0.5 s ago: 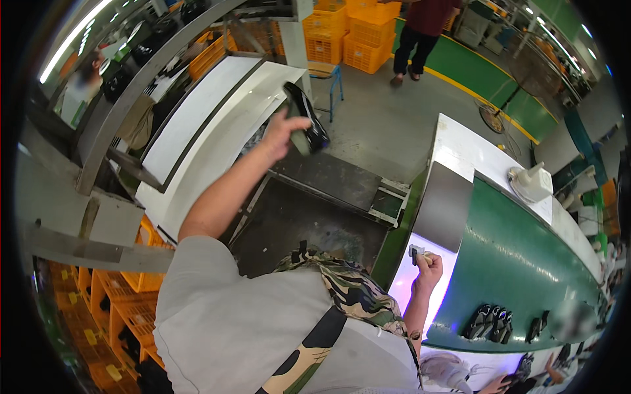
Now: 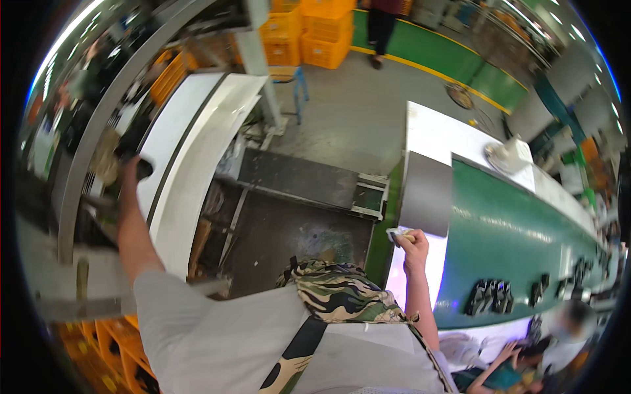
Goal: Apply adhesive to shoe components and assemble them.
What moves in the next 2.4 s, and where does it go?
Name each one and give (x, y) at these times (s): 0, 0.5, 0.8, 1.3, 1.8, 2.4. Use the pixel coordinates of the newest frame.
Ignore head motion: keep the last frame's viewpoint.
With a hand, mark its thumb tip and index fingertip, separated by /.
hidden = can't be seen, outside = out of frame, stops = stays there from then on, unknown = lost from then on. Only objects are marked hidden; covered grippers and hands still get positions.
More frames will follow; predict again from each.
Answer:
black shoe with gray sole: (137, 164) (141, 193) (141, 193) hidden hidden hidden
small adhesive brush: (399, 236) (421, 268) (432, 319) (429, 353) (414, 361) (440, 355)
black shoe with gray sole: (476, 297) (476, 297) (476, 297) (476, 297) (469, 295) (464, 293)
left hand: (137, 156)/(129, 164) (246, 166)/(232, 158) (372, 222)/(369, 207) (463, 289)/(451, 283) (467, 297)/(464, 292) (456, 284)/(456, 286)
right hand: (399, 237)/(406, 238) (422, 267)/(427, 269) (435, 317)/(436, 321) (430, 353)/(428, 356) (415, 361)/(413, 366) (438, 356)/(439, 358)

